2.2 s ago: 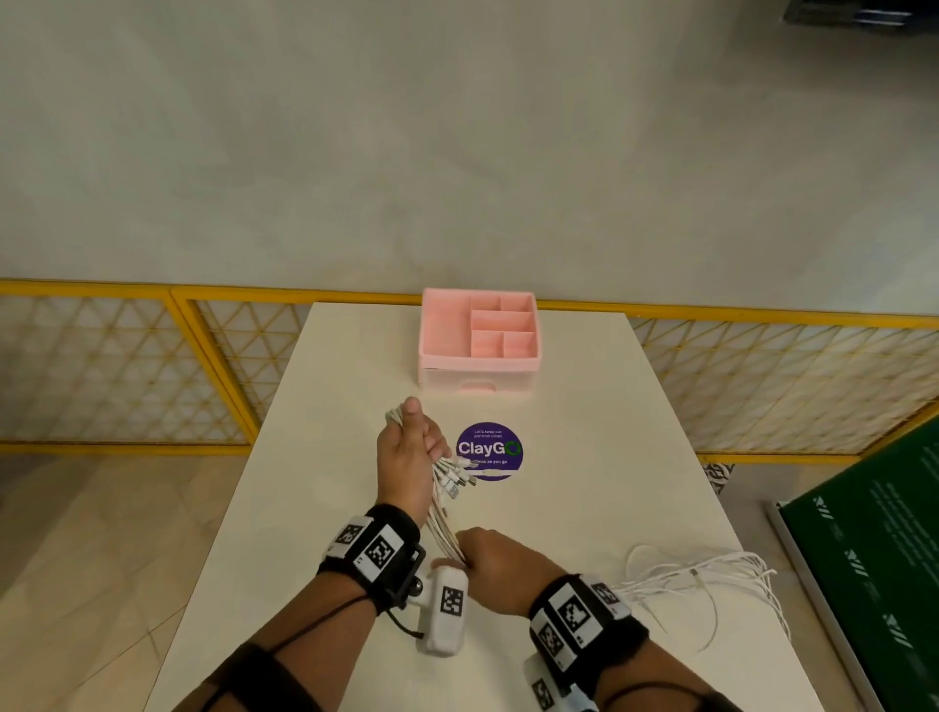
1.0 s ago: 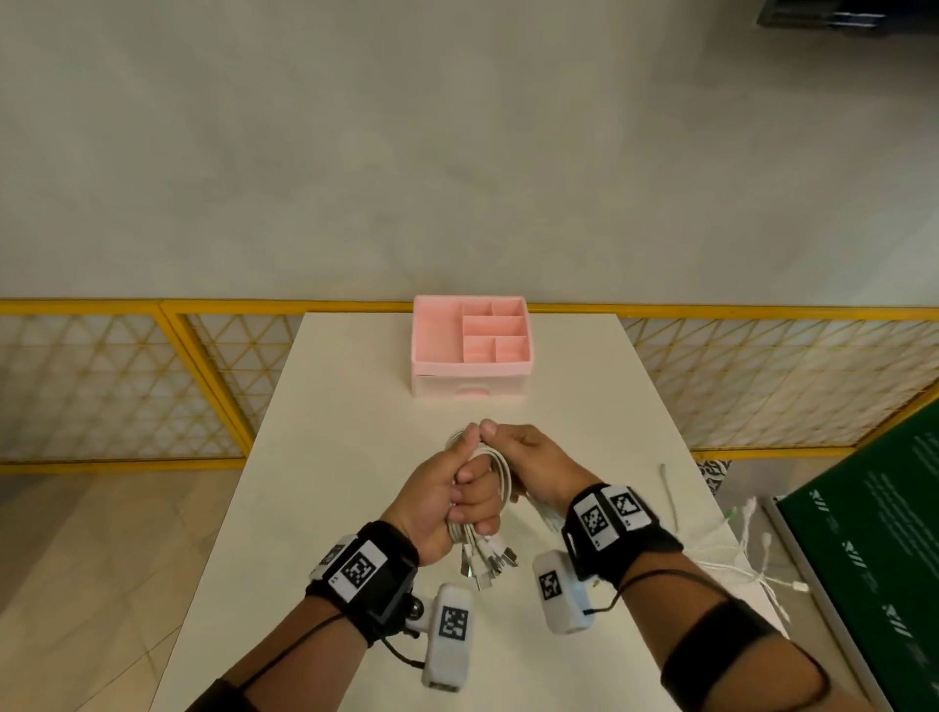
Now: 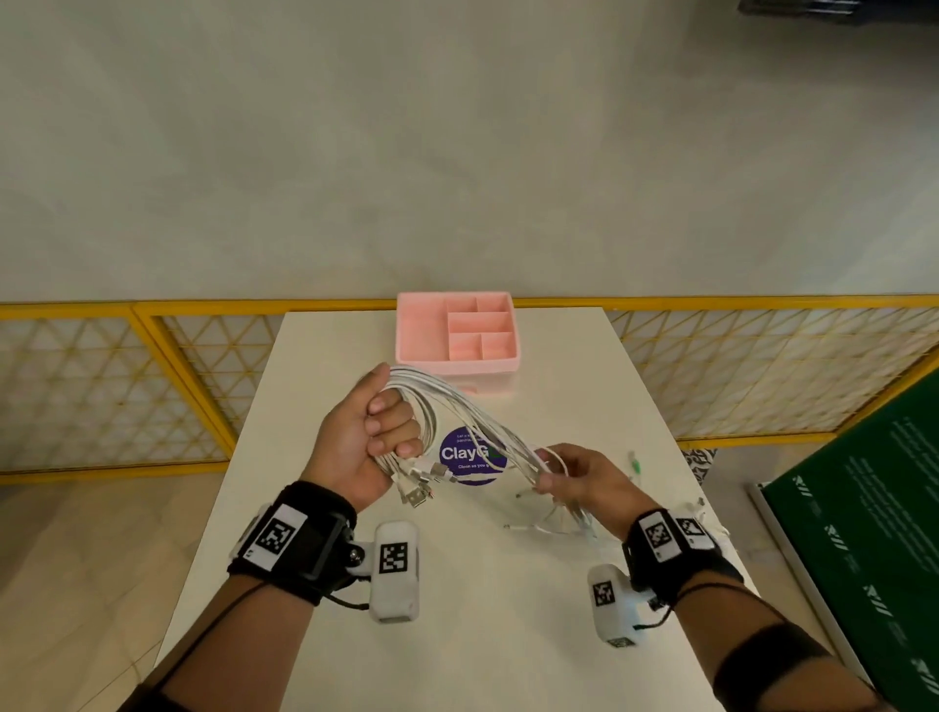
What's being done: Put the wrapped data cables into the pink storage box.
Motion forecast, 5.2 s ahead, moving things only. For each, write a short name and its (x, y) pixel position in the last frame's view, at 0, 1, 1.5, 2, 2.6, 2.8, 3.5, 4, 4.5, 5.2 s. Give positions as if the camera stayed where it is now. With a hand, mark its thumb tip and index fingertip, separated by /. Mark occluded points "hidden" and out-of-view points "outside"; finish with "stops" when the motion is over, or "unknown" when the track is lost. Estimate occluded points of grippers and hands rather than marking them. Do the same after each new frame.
bundle of white data cables: (448, 426) (412, 424) (407, 415) (400, 411) (391, 419) (380, 421) (432, 412) (409, 437) (394, 425) (380, 396)
left hand: (390, 366)/(376, 409) (330, 360)/(319, 407) (320, 350)/(313, 396) (321, 353)/(315, 396) (309, 365)/(303, 404) (295, 366)/(289, 407) (393, 358)/(382, 404) (386, 386)/(362, 432) (364, 365)/(352, 414) (313, 353)/(325, 400)
right hand: (535, 483)/(532, 468) (607, 442)/(639, 459) (635, 449)/(657, 450) (609, 471)/(627, 498) (647, 470)/(670, 495) (680, 474)/(694, 507) (425, 422)/(431, 322) (411, 367)/(395, 331) (391, 409)/(414, 425) (537, 427)/(557, 436)

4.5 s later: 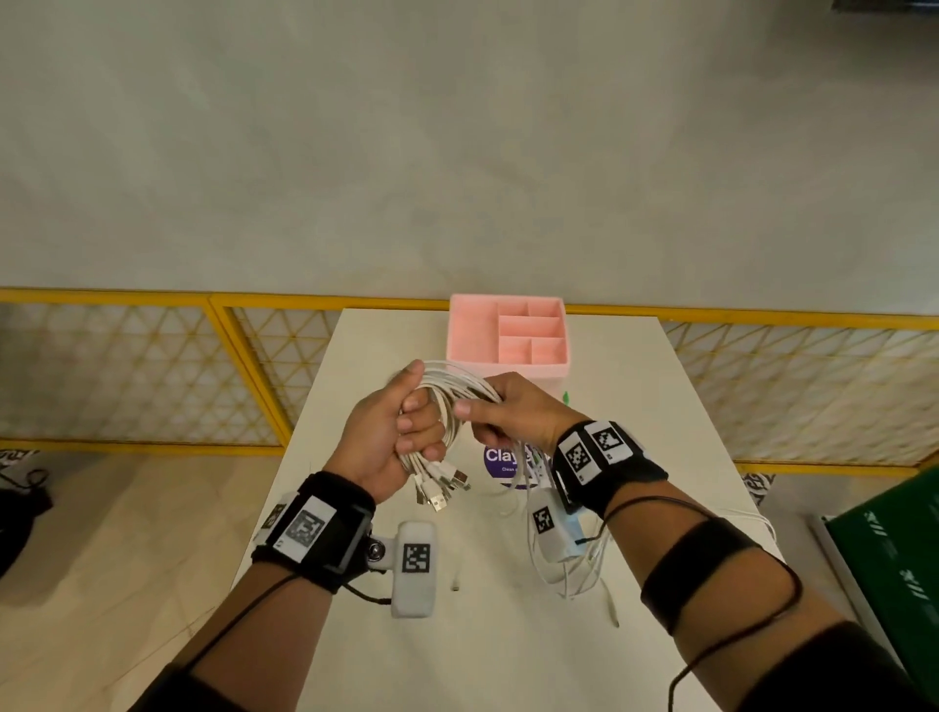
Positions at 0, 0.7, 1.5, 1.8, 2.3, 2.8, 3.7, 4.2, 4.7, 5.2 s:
bundle of white data cables: (449, 421) (435, 393) (493, 423) (498, 412) (475, 425) (477, 423) (428, 412) (451, 432) (460, 438) (495, 486)
left hand: (425, 362)/(410, 408) (377, 348)/(387, 393) (454, 354)/(456, 404) (475, 349)/(471, 405) (447, 341)/(439, 399) (446, 343)/(436, 398) (371, 338)/(384, 379) (408, 366)/(430, 405) (463, 381)/(460, 419) (521, 445)/(509, 483)
right hand: (447, 406)/(467, 424) (587, 435)/(608, 445) (539, 558)/(551, 488) (489, 442)/(497, 335) (447, 407)/(435, 401) (478, 382)/(439, 379) (474, 474)/(504, 491) (471, 540)/(487, 543) (476, 529)/(507, 530) (529, 449)/(531, 431)

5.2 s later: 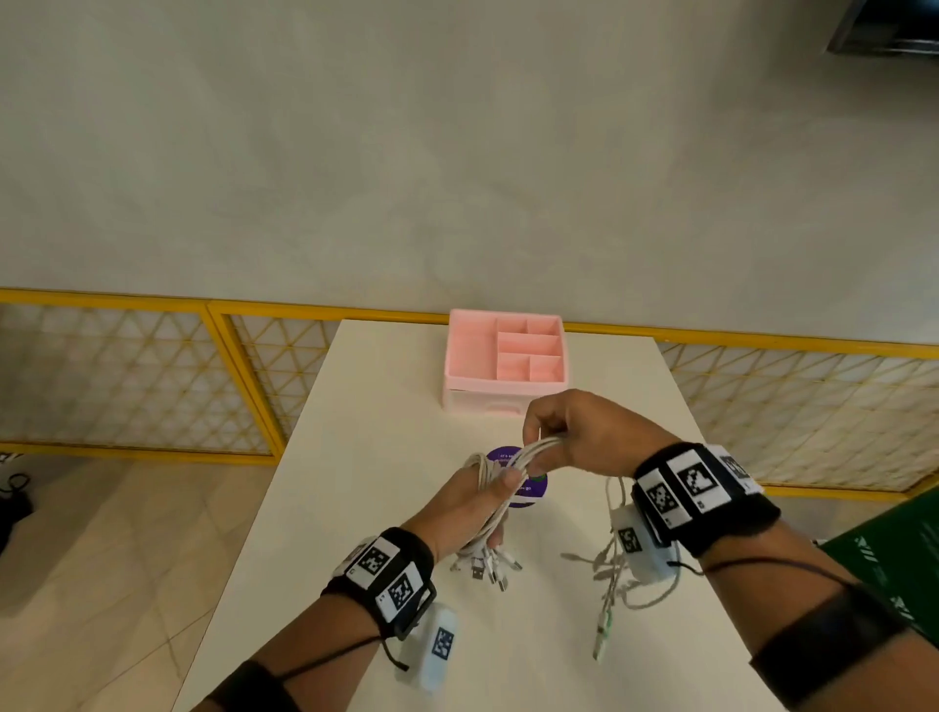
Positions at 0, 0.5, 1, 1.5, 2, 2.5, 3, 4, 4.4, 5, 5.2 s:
bundle of white data cables: (493, 506) (515, 510) (507, 501) (500, 490) (499, 458) (483, 439) (464, 448) (493, 457) (486, 469) (501, 490) (495, 517)
left hand: (520, 466)/(507, 504) (521, 472)/(499, 494) (516, 466)/(509, 485) (482, 424)/(475, 465) (469, 399)/(469, 437) (448, 392)/(457, 422) (472, 418)/(466, 426) (519, 469)/(488, 409) (499, 540)/(501, 446) (518, 497)/(517, 483) (494, 511)/(491, 529)
right hand: (528, 470)/(530, 452) (518, 444)/(506, 482) (520, 491)/(514, 490) (517, 474)/(513, 470) (513, 487)/(508, 476) (502, 499)/(503, 504) (495, 568)/(500, 547) (508, 502)/(499, 504) (520, 500)/(503, 510) (512, 419)/(517, 474) (523, 428)/(521, 404)

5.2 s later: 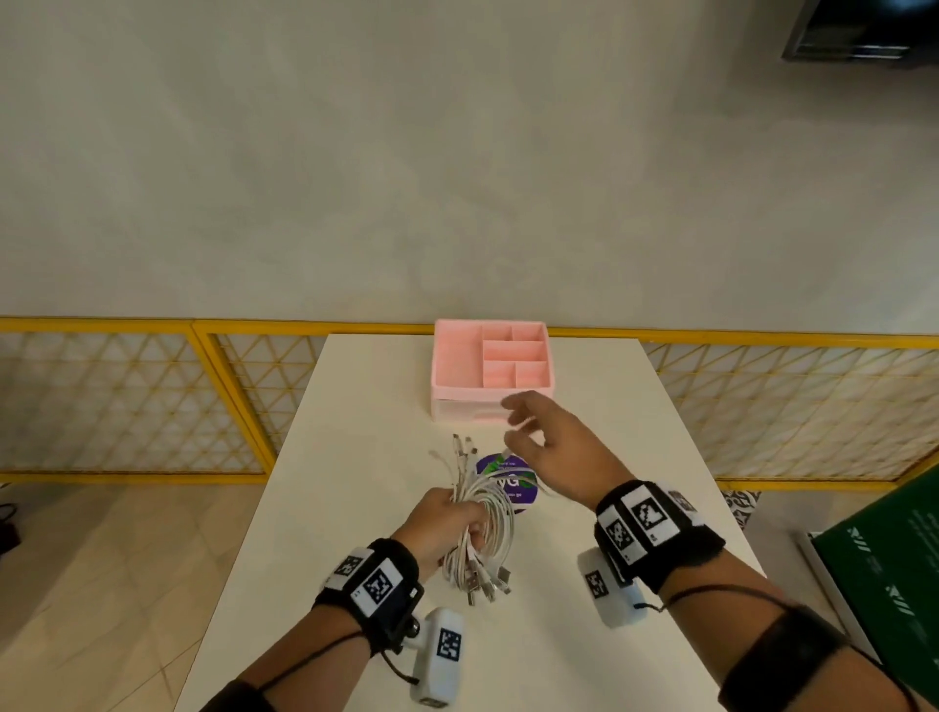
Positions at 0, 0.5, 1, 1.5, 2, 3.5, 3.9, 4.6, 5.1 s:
bundle of white data cables: (481, 526) (488, 546) (504, 552) (515, 566) (493, 525) (430, 459) (453, 489) (489, 533) (496, 534)
left hand: (480, 519)/(478, 537) (500, 533)/(488, 537) (505, 543)/(503, 541) (512, 554)/(517, 543) (488, 505)/(495, 504) (416, 446)/(429, 460) (455, 476)/(457, 497) (515, 488)/(492, 516) (501, 486)/(495, 513)
right hand: (505, 435)/(503, 412) (495, 523)/(462, 476) (507, 525)/(478, 491) (505, 535)/(484, 502) (506, 493)/(506, 489) (470, 568)/(478, 565) (461, 520)/(461, 525) (500, 486)/(495, 481) (498, 448)/(493, 446)

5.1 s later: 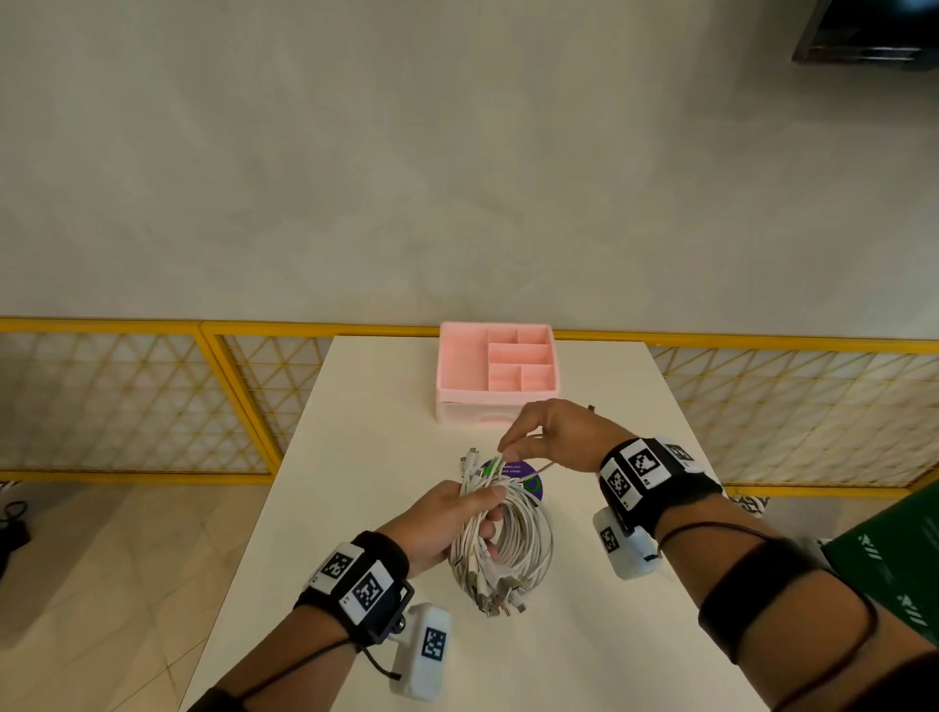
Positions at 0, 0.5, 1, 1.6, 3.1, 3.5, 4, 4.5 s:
bundle of white data cables: (500, 539) (494, 508) (485, 477) (458, 466) (484, 478) (454, 471) (436, 474) (496, 535)
left hand: (505, 490)/(499, 518) (482, 457)/(490, 481) (466, 434)/(468, 466) (439, 432)/(445, 455) (467, 431)/(465, 457) (430, 432)/(438, 457) (445, 462)/(446, 470) (500, 482)/(504, 496)
right hand: (503, 452)/(498, 450) (515, 450)/(525, 481) (522, 498)/(504, 501) (498, 529)/(473, 527) (521, 461)/(511, 481) (499, 511)/(485, 523) (457, 533)/(462, 545) (478, 479)/(482, 471)

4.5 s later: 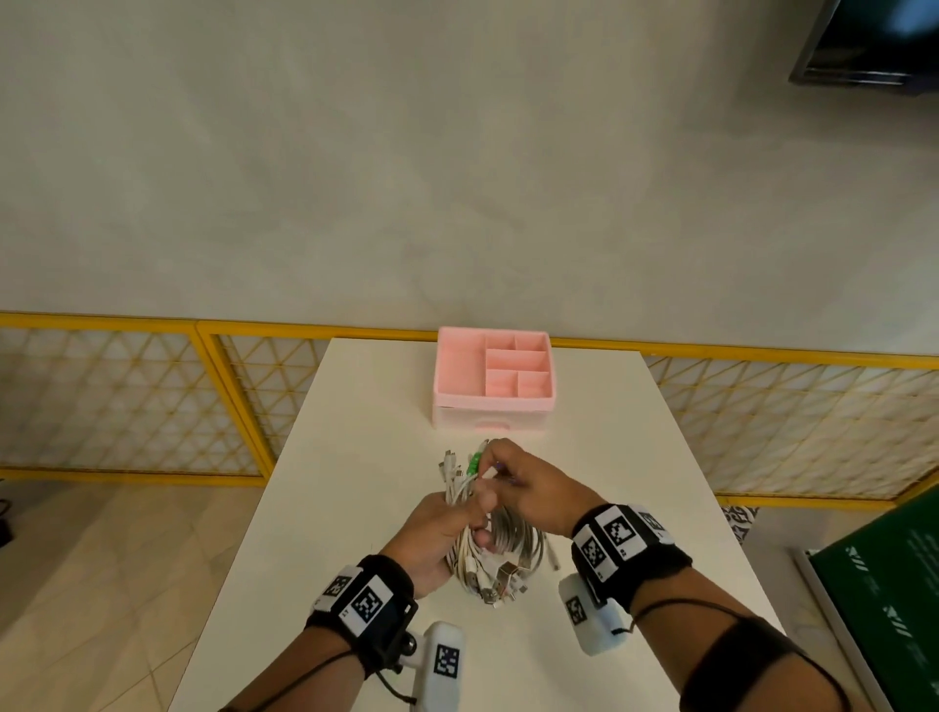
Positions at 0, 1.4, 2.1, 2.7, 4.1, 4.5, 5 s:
bundle of white data cables: (493, 540) (418, 519) (430, 535) (428, 536) (484, 452) (495, 448) (489, 433)
left hand: (498, 488)/(502, 502) (407, 503)/(401, 512) (418, 516)/(419, 518) (415, 519)/(415, 525) (480, 432)/(469, 446) (491, 439)/(477, 451) (485, 428)/(480, 438)
right hand: (476, 485)/(480, 477) (430, 507)/(424, 504) (485, 427)/(478, 437) (497, 424)/(490, 436) (502, 421)/(488, 443) (520, 423)/(518, 435) (491, 419)/(501, 400)

